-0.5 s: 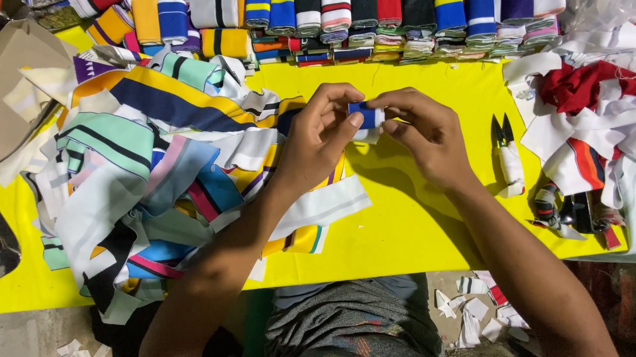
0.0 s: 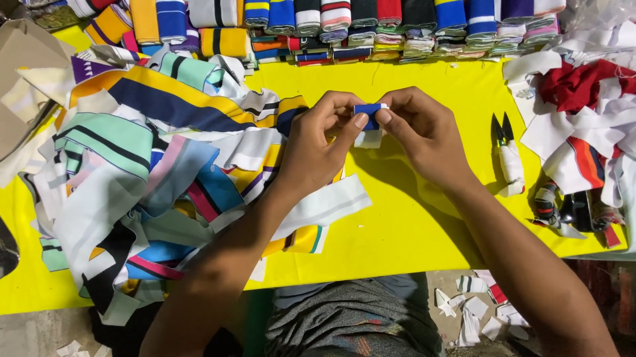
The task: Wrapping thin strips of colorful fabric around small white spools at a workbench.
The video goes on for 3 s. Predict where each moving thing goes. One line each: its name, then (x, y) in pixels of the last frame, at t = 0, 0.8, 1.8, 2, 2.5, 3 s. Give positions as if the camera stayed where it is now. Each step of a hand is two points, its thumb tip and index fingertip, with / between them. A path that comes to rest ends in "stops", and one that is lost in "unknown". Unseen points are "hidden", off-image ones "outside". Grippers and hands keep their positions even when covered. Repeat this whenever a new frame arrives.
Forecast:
right hand: (382, 116)/(375, 107) (382, 119)/(377, 99) (376, 124)/(372, 103) (383, 125)/(375, 102) (377, 120)/(377, 90) (378, 119)/(376, 102)

